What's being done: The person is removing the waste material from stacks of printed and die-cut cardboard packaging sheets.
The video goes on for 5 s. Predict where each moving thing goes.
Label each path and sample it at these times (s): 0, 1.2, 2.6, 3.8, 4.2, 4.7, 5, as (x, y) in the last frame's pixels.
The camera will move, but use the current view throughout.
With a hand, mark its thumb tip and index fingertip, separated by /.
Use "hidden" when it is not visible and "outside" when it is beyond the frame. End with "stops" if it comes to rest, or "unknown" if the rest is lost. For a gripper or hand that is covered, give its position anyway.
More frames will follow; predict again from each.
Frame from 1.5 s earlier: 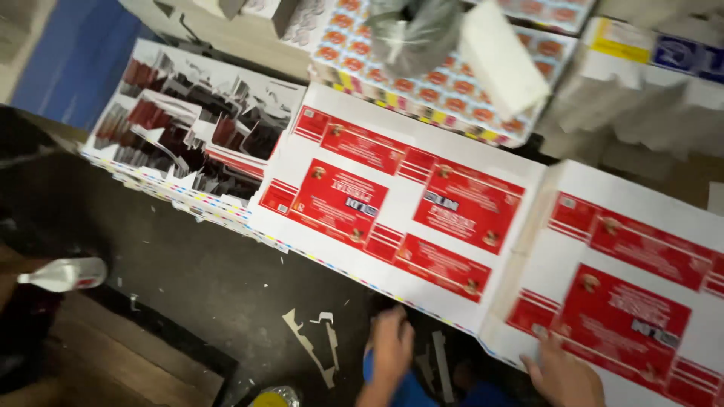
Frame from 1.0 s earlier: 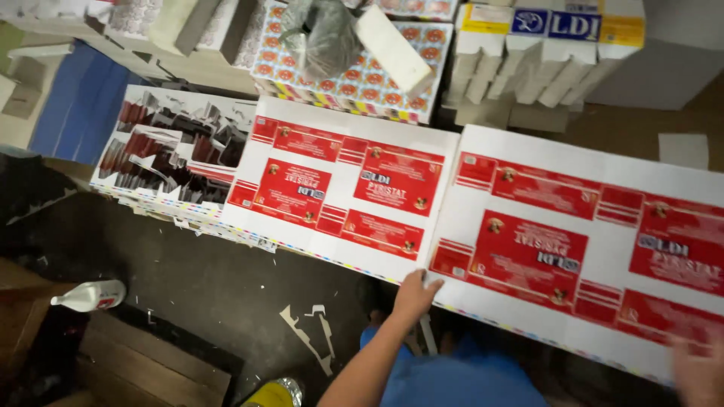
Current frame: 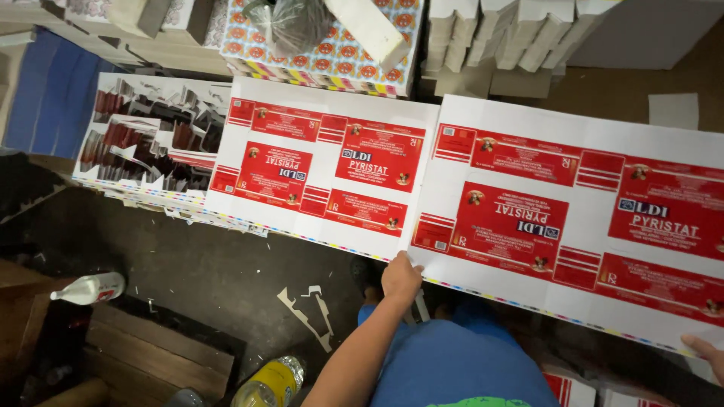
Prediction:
batch of red and white die-cut sheets: (588, 224) (535, 210) (552, 212) (559, 203) (555, 215) (479, 225) (477, 215)
left hand: (421, 268)/(406, 263) (412, 261)/(397, 253) (371, 234)/(403, 233) (454, 215)/(445, 216) (437, 189)/(436, 183) (377, 200)/(369, 196) (380, 193)/(376, 190)
right hand: (672, 333)/(665, 352) (669, 329)/(713, 338) (698, 318)/(696, 305) (682, 308)/(692, 294) (717, 326)/outside (593, 338)/(579, 325) (582, 346)/(577, 355)

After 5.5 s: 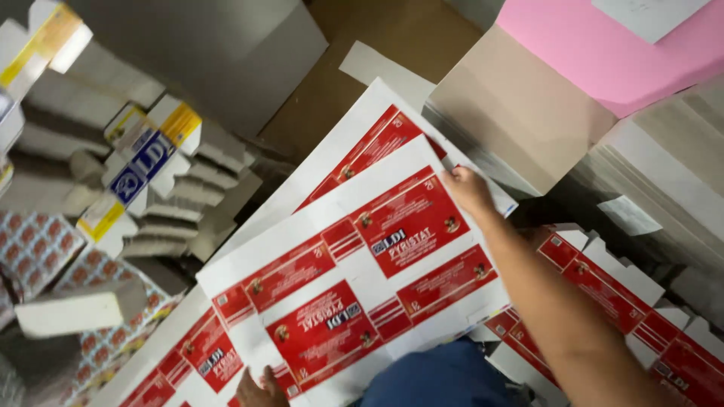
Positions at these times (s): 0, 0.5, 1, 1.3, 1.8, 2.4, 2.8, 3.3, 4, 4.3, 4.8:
batch of red and white die-cut sheets: (356, 277) (359, 262) (365, 259) (367, 262) (370, 265) (367, 254) (367, 258) (374, 263) (366, 267) (368, 269) (387, 255)
left hand: (268, 363)/(246, 366) (356, 194)/(340, 183) (372, 171)/(364, 187) (382, 170)/(368, 193) (384, 169)/(370, 192) (384, 169)/(371, 189) (378, 165)/(375, 182) (371, 179)/(364, 192) (359, 182)/(344, 211) (358, 183)/(349, 199) (330, 183)/(326, 200)
right hand: (444, 174)/(452, 172) (426, 171)/(450, 170) (430, 147)/(421, 155) (434, 139)/(425, 158) (419, 144)/(420, 156) (420, 139)/(439, 139) (403, 160)/(417, 162) (422, 170)/(430, 171) (376, 226)/(386, 210) (387, 232)/(393, 224) (388, 232)/(387, 208)

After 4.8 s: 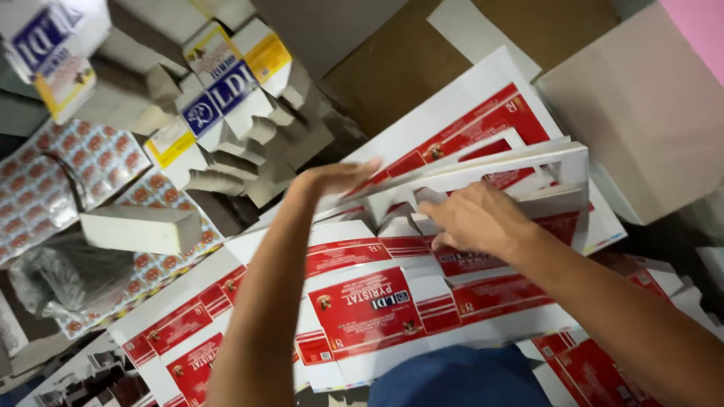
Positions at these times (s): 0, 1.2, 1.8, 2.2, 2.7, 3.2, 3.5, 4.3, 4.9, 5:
batch of red and white die-cut sheets: (424, 266) (412, 275) (403, 276) (396, 270) (394, 267) (395, 268) (376, 269) (384, 257) stops
bundle of red carton blanks: hidden (419, 240) (407, 234) (403, 218) (400, 220) (404, 228) (388, 226) (392, 212) (387, 222) (385, 224)
left hand: (380, 171)/(369, 183) (335, 196)/(311, 206) (280, 217)/(273, 230) (278, 218)/(269, 232) (286, 210)/(272, 228) (290, 199)/(278, 223) (295, 192)/(275, 193) (394, 261)/(379, 244) (403, 265)/(388, 249) (414, 263)/(390, 248)
right hand: (435, 248)/(440, 220) (421, 251)/(446, 232) (421, 240)/(439, 219) (390, 217)/(396, 187) (376, 226)/(383, 194) (389, 242)/(398, 222) (381, 240)/(379, 204) (382, 222)/(420, 199) (377, 234)/(408, 204) (375, 232)/(407, 203)

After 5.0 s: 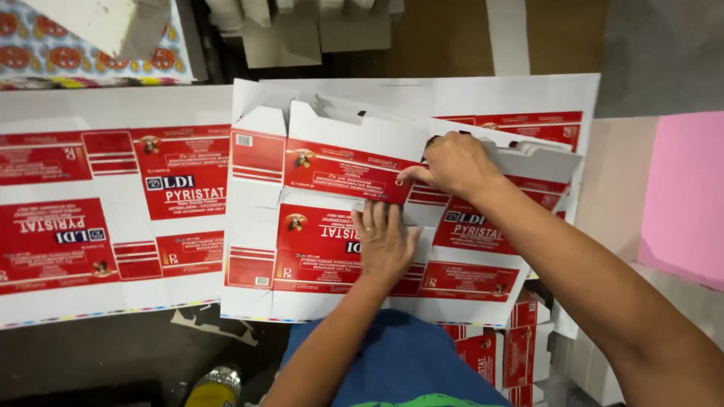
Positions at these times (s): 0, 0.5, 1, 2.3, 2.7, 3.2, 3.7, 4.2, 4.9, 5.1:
batch of red and white die-cut sheets: (396, 215) (398, 215) (391, 239) (340, 249) (342, 251) (472, 279) (565, 348) stops
bundle of red carton blanks: (413, 177) (420, 199) (394, 192) (352, 197) (457, 259) outside outside outside (555, 378) (529, 359)
left hand: (414, 227)/(396, 204) (420, 238)/(401, 208) (412, 236)/(405, 215) (356, 211)/(347, 183) (340, 220)/(322, 193) (392, 210)/(400, 202) (502, 359)/(500, 350) (526, 337)/(521, 325) (497, 290)/(486, 274) (482, 282)/(469, 265)
right hand: (401, 182)/(442, 166) (414, 228)/(461, 214) (410, 246)/(488, 234) (327, 235)/(395, 224) (481, 391)/(541, 336) outside outside outside outside outside

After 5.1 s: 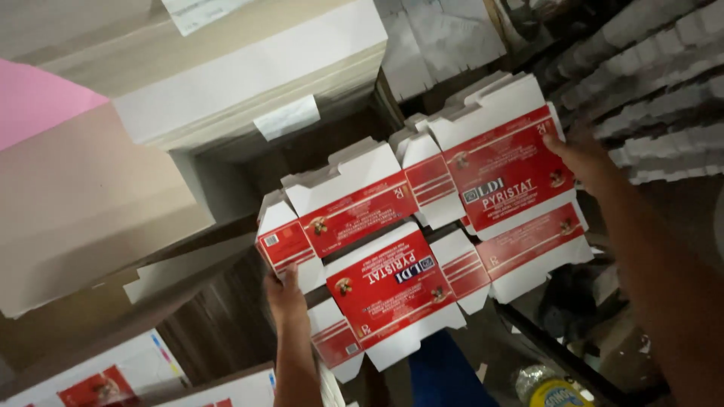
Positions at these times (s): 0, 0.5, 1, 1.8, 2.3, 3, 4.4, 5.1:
batch of red and white die-cut sheets: (221, 396) (221, 396) (221, 396) outside outside outside outside outside
bundle of red carton blanks: (419, 183) (414, 187) (454, 208) stops
bundle of red carton blanks: (236, 369) (236, 369) (236, 369) outside outside outside outside outside
left hand: (292, 264)/(284, 262) (282, 268)/(275, 264) (396, 404)/(380, 378) outside (216, 370)/(227, 352) (217, 353)/(236, 368) (223, 353)/(237, 348) (201, 360)/(223, 372)
right hand: (542, 136)/(563, 119) (525, 151)/(531, 140) (436, 301)/(430, 274) (266, 278)/(286, 264) (244, 328)/(265, 315) (263, 302)/(279, 322) (330, 333)/(314, 334) (324, 355)/(331, 353)

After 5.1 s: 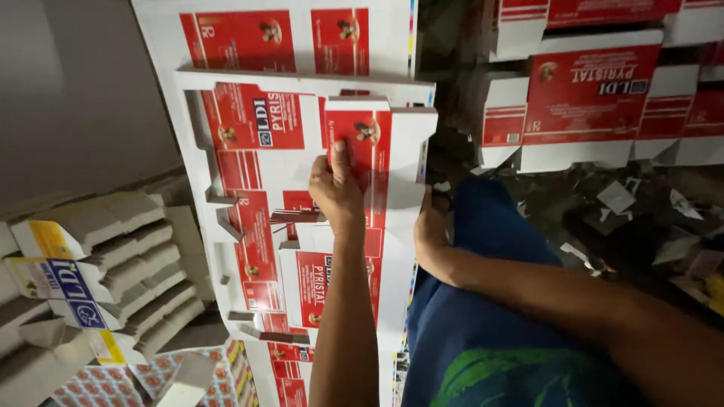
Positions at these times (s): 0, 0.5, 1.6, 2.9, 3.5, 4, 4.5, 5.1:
batch of red and white die-cut sheets: (311, 215) (301, 201) (275, 238) (252, 284) (244, 293) (252, 276) (233, 255) (207, 248)
bundle of red carton blanks: (362, 232) (350, 241) (340, 223) (303, 265) (298, 280) (301, 258) (314, 245) (289, 274)
left hand: (335, 140)/(348, 165) (289, 163)/(314, 164) (354, 334)/(356, 321) (346, 342)/(344, 311) (337, 346)/(332, 319) (350, 314)/(352, 307) (354, 326)/(361, 330) (228, 244)/(219, 238)
right hand: (424, 191)/(423, 196) (412, 187)/(402, 192) (366, 237)/(365, 235) (320, 292)/(320, 277) (304, 286)/(308, 276) (302, 275)/(307, 265) (335, 254)/(336, 247) (323, 264)/(316, 239)

